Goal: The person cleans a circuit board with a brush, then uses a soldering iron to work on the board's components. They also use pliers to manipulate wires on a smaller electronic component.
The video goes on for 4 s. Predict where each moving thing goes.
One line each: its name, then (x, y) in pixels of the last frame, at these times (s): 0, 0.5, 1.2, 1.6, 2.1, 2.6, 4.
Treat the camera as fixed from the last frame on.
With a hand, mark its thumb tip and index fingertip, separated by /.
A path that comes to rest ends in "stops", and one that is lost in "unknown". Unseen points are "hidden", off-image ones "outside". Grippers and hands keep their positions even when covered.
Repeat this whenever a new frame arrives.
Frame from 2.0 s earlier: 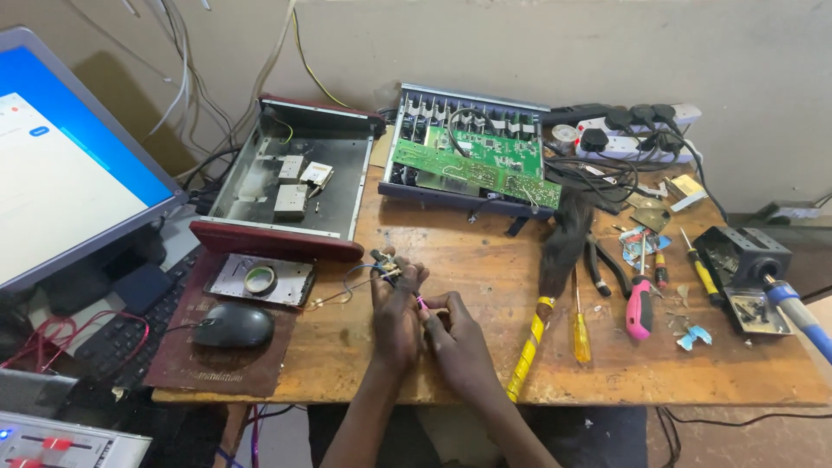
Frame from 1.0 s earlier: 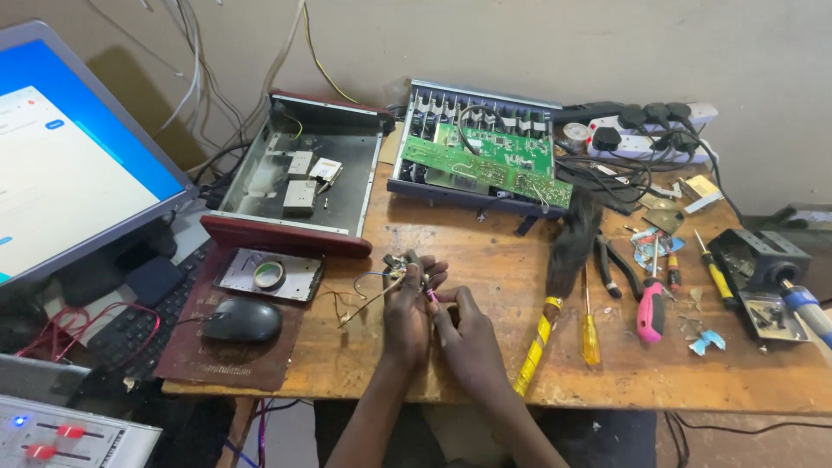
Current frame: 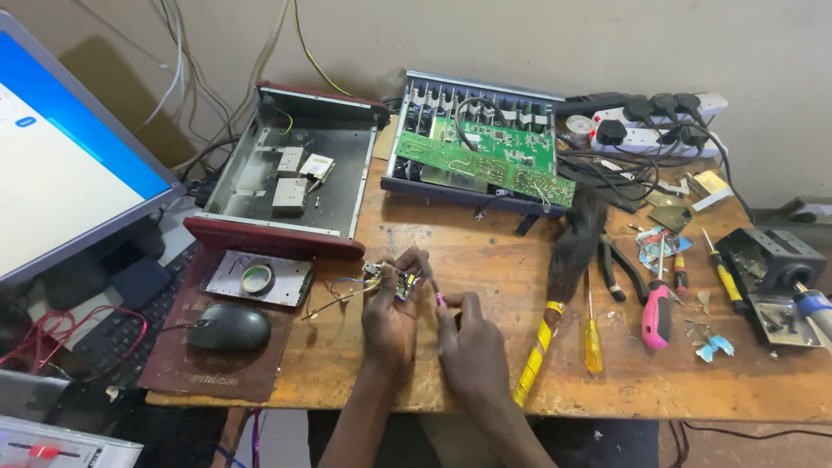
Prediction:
small circuit board with wires: (397, 278) (396, 279) (396, 280) (396, 281) (400, 272) (400, 271) (425, 287)
pink and black toothbrush: (441, 302) (434, 301) (430, 308) (435, 302) (439, 295) (441, 292) (484, 276)
left hand: (388, 267)/(402, 258) (387, 269)/(415, 256) (391, 270)/(414, 257) (390, 270)/(419, 256) (392, 265)/(412, 244) (392, 267)/(407, 245) (432, 293)/(428, 264)
right hand: (442, 309)/(446, 308) (434, 309)/(436, 312) (431, 315)/(431, 315) (436, 308)/(432, 310) (440, 305)/(437, 306) (441, 305)/(438, 299) (483, 288)/(483, 279)

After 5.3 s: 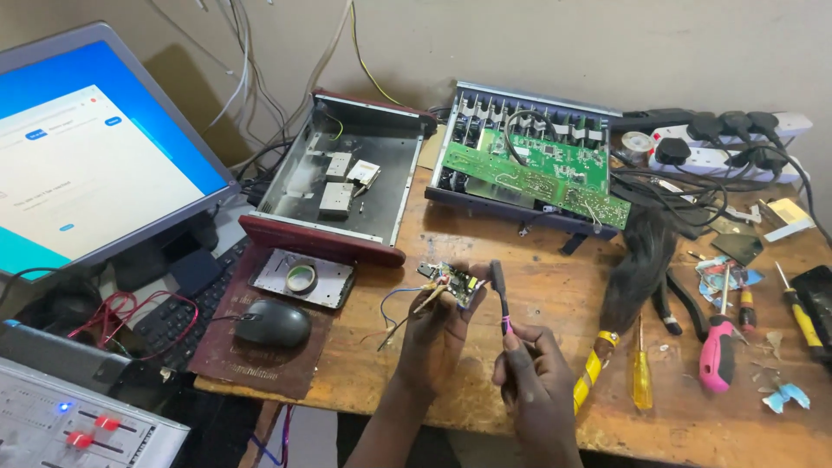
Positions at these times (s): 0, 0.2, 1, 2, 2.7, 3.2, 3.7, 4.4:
small circuit board with wires: (451, 282) (456, 284) (458, 294) (455, 300) (466, 289) (482, 291) (470, 292) (466, 290)
pink and black toothbrush: (507, 325) (486, 344) (496, 333) (497, 351) (509, 325) (526, 307) (523, 300) (518, 308)
left hand: (450, 298)/(460, 268) (453, 301)/(471, 270) (473, 317)/(490, 290) (476, 322)/(468, 289) (471, 304)/(483, 271) (471, 297)/(503, 308) (444, 289)/(488, 289) (445, 285)/(481, 282)
right hand: (511, 338)/(505, 337) (493, 361)/(482, 357) (499, 343)/(490, 330) (500, 365)/(495, 354) (511, 337)/(506, 337) (532, 320)/(524, 316) (530, 314)/(523, 315) (523, 322)/(519, 329)

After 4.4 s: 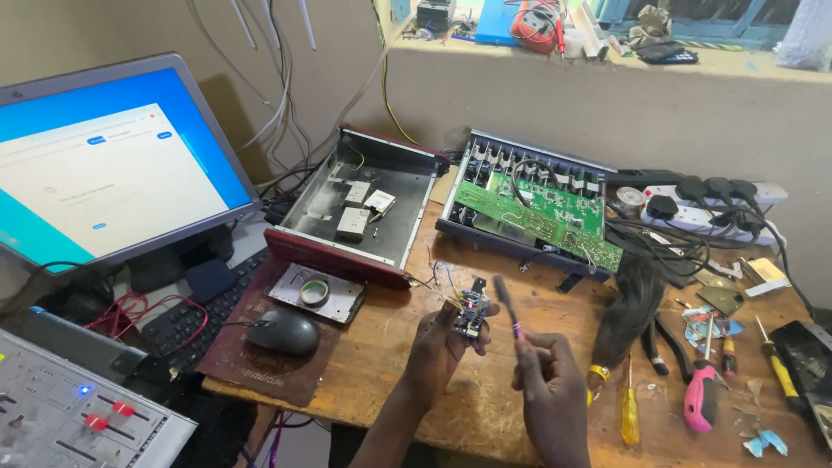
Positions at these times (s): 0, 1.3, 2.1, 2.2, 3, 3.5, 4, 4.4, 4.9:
small circuit board with wires: (471, 311) (467, 300) (441, 291) (457, 311) (418, 243) (365, 180) (384, 173) stops
pink and black toothbrush: (517, 331) (502, 359) (508, 351) (510, 341) (514, 340) (493, 344) (494, 345) (503, 362) (503, 362)
left hand: (453, 304)/(485, 305) (452, 304)/(477, 288) (432, 290)/(449, 281) (462, 309)/(466, 314) (418, 243)/(411, 240) (365, 174)/(358, 169) (384, 170)/(378, 159) (483, 211)/(443, 170) (453, 212)/(450, 209)
right hand: (521, 345)/(517, 351) (506, 371)/(501, 370) (515, 365)/(514, 370) (517, 353)/(515, 360) (520, 353)/(521, 351) (499, 358)/(501, 357) (500, 362)/(498, 352) (601, 333)/(625, 320) (601, 281)/(628, 247)

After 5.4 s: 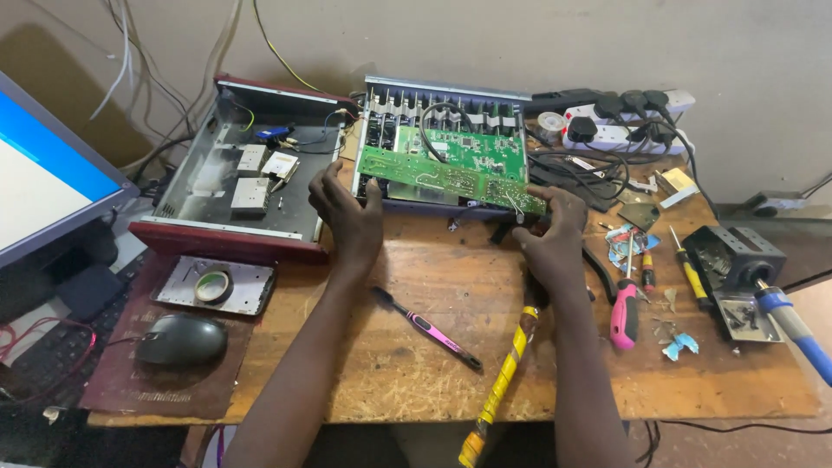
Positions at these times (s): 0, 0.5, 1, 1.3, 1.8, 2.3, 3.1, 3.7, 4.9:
large hair brush with yellow handle: (532, 307) (532, 307) (532, 307) (532, 307) (532, 307) (532, 307) (532, 307) (536, 311) (675, 276)
left hand: (373, 188)/(342, 162) (388, 195)/(380, 169) (456, 237)/(449, 229) (458, 226)/(459, 227) (449, 216)/(455, 217) (450, 220)/(449, 213) (443, 223)/(429, 216) (372, 174)/(364, 162) (405, 213)/(402, 175)
right hand: (519, 234)/(530, 192) (528, 210)/(531, 200) (528, 226)/(542, 198) (532, 221)/(545, 195) (536, 216)/(550, 189) (532, 221)/(546, 194) (546, 227)/(557, 194) (511, 300)/(573, 255) (660, 287)/(682, 240)

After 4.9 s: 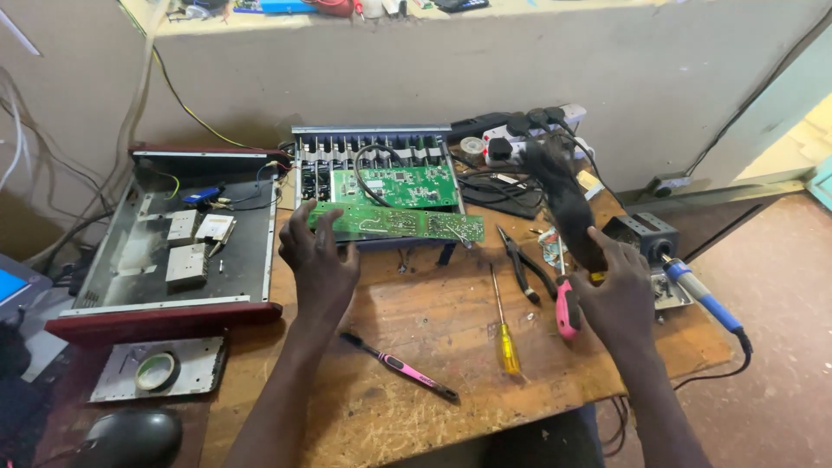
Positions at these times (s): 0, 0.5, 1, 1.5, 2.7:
large hair brush with yellow handle: (591, 263) (605, 299) (595, 305) (587, 300) (442, 365)
yellow screwdriver: (507, 343) (505, 305) (506, 280) hidden hidden
black-handled pliers: (523, 264) (523, 264) (523, 264) (541, 251) (277, 409)
pink-handled screwdriver: (567, 306) (567, 306) (567, 306) (567, 306) (324, 419)
left hand: (348, 249)/(339, 214) (560, 343)/(518, 300) (514, 303)/(485, 279) (542, 264)/(528, 275) (317, 376)/(318, 360)
right hand: (583, 274)/(591, 230) (620, 305)/(621, 258) (556, 298)/(610, 277) (561, 282)/(602, 263) (409, 383)/(432, 390)

